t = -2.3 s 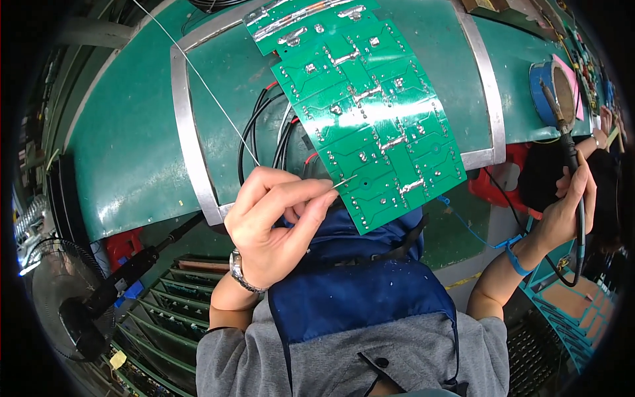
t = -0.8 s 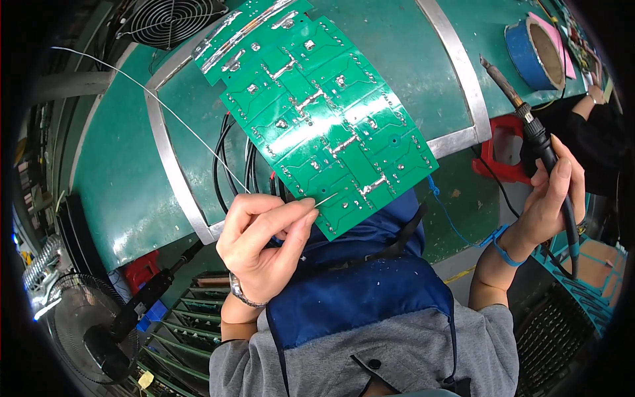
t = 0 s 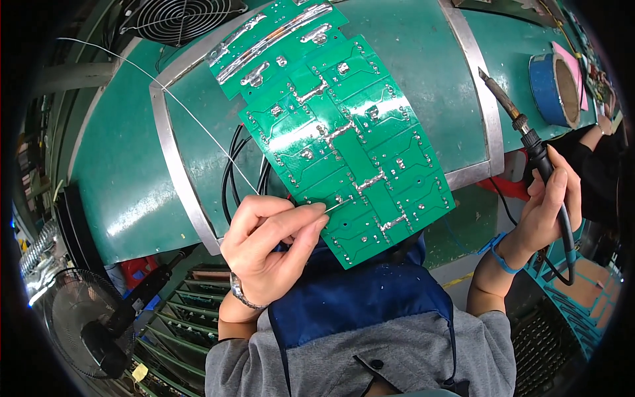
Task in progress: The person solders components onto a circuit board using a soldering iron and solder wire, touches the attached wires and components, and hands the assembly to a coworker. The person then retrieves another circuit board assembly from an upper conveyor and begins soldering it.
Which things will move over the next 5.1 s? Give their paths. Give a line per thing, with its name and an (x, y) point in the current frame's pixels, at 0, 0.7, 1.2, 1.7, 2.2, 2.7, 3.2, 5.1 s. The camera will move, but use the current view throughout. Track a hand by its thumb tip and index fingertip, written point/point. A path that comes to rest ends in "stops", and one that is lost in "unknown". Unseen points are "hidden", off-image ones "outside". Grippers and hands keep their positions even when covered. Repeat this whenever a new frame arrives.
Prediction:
green circuit board assembly with attached wires: (335, 134) (335, 134) (335, 134) (335, 134) (335, 134) (335, 134) (343, 121) (313, 183)
soldering iron: (534, 147) (531, 142) (529, 137) (572, 124) (575, 130) (505, 149) (478, 161) (510, 180)
solder wire: (193, 119) (189, 108) (184, 112) (181, 120) (169, 124) (130, 113) (107, 104) (107, 104)
left hand: (316, 220)/(317, 205) (317, 213)/(316, 199) (318, 215)/(316, 198) (319, 212)/(318, 198) (279, 201)/(272, 186) (197, 141)/(191, 133) (224, 42)/(227, 23) (149, 294)/(118, 203)
right hand: (562, 168)/(553, 145) (558, 161)/(549, 140) (557, 160)/(548, 140) (584, 142)/(581, 134) (581, 137)/(582, 131) (527, 232)/(518, 161) (447, 208)/(476, 178) (470, 225)/(501, 193)

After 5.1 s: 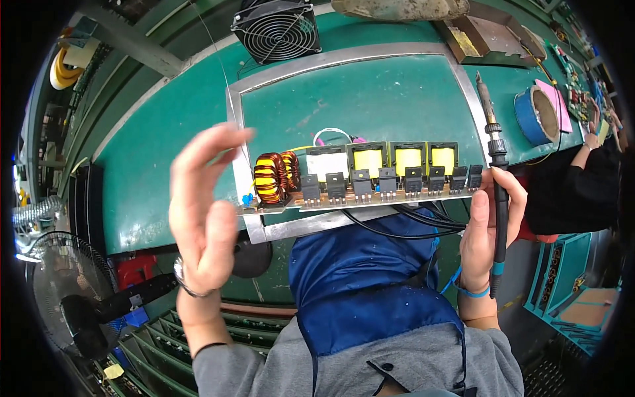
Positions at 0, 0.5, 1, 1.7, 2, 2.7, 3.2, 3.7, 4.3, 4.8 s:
green circuit board assembly with attached wires: (362, 181) (384, 191) (366, 193) (365, 180) (370, 176) (381, 172) (356, 161) (359, 156) (358, 100) (375, 136)
soldering iron: (497, 159) (494, 160) (493, 161) (492, 154) (491, 152) (490, 151) (486, 135) (488, 134) (531, 161) (521, 140)
left hand: (241, 199)/(228, 132) (407, 138)/(385, 177) (379, 135)/(356, 181) (329, 179)/(352, 163) (398, 118)/(401, 141) (462, 151)/(458, 156) (207, 187)/(228, 162) (257, 187)/(256, 178) (395, 15)/(392, 4) (484, 176)/(481, 168)
right hand: (477, 196)/(494, 170) (471, 201)/(491, 177) (474, 204)/(488, 176) (476, 189)/(489, 162) (476, 184)/(490, 158) (477, 179)/(489, 153) (478, 164)/(487, 138) (487, 160)/(492, 133) (530, 188)/(533, 164) (523, 163)/(521, 139)

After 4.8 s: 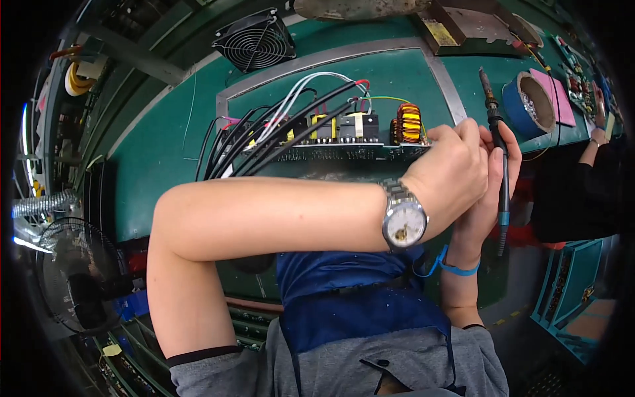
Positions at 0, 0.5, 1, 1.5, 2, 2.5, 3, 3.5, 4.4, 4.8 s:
green circuit board assembly with attached wires: (332, 134) (334, 134) (318, 158) (334, 157) (334, 156) (333, 161) (330, 144) (321, 136) (323, 141) (330, 162)
soldering iron: (495, 127) (473, 125) (471, 139) (467, 132) (463, 127) (461, 129) (460, 115) (463, 113) (465, 123) (464, 138)
left hand: (451, 168)/(446, 160) (325, 172)/(377, 150) (222, 100)/(239, 81) (203, 102)/(229, 63) (350, 112)/(347, 152) (348, 120)/(359, 147) (374, 113)/(373, 128) (283, 63)/(291, 120) (273, 63)/(286, 118) (308, 148)/(346, 110)
right hand: (498, 152)/(497, 127) (477, 154)/(481, 129) (468, 175)/(483, 148) (472, 168)/(481, 142) (466, 165)/(475, 138) (467, 170)/(472, 144) (472, 146)/(473, 124) (474, 140)/(478, 120) (477, 153)/(479, 133) (473, 184)/(479, 161)

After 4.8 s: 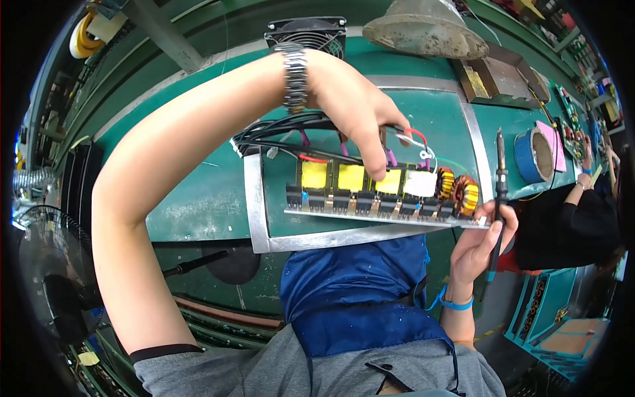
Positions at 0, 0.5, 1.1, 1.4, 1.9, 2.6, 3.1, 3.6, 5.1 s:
green circuit board assembly with attached wires: (379, 194) (385, 211) (342, 168) (191, 91) (218, 38) (384, 198) (385, 184) (372, 183) (396, 192)
soldering iron: (501, 191) (493, 207) (492, 185) (474, 174) (479, 175) (509, 97) (511, 96) (504, 87) (504, 87)
left hand: (381, 183)/(400, 145) (395, 208)/(389, 180) (268, 198)/(286, 142) (157, 145)/(176, 102) (177, 62)/(191, 47) (342, 193)/(379, 178) (326, 206)/(349, 146) (324, 127)/(316, 98) (321, 127)/(318, 127)
right hand: (498, 226)/(503, 207) (487, 256)/(488, 211) (494, 214)/(485, 186) (471, 195)/(469, 176) (488, 207)/(476, 180) (524, 105)/(509, 97) (518, 97)/(503, 96) (386, 200)/(389, 162) (362, 126)/(364, 122)

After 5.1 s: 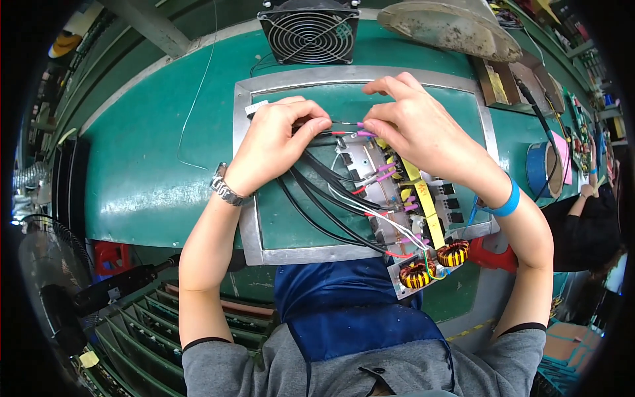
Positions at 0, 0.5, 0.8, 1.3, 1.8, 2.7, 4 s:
left hand: (323, 122)/(320, 122) (327, 124)/(322, 127) (329, 119)/(322, 126) (331, 120)/(324, 123) (349, 184)/(341, 175) (339, 168)/(334, 169) (339, 169)/(324, 167)
right hand: (372, 126)/(375, 120) (350, 128)/(358, 118) (371, 142)/(373, 128) (359, 143)/(360, 131) (396, 168)/(392, 157) (375, 176)/(377, 160) (379, 192)/(384, 178)

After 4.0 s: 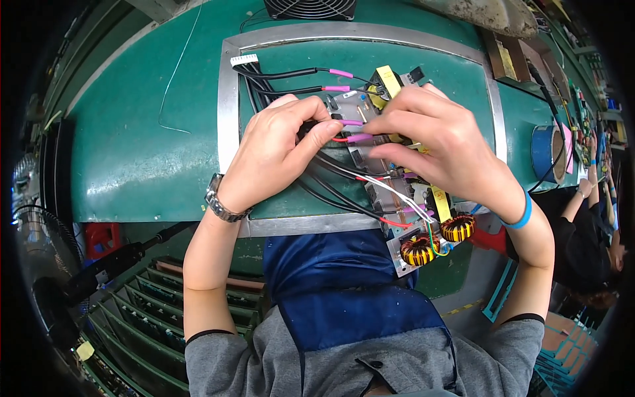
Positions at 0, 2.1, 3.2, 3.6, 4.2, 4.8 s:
green circuit board assembly with attached wires: (399, 174) (399, 169) (400, 162) (406, 174) (406, 169) (419, 187)
left hand: (337, 130)/(320, 126) (352, 172)/(347, 166) (349, 168)/(344, 158) (354, 198)/(376, 175) (336, 162)/(334, 149) (339, 139)/(334, 127)
right hand: (382, 156)/(388, 140) (381, 175)/(390, 161) (397, 212)/(406, 202) (417, 225)/(422, 221) (391, 217)/(400, 217) (421, 347)/(429, 329)

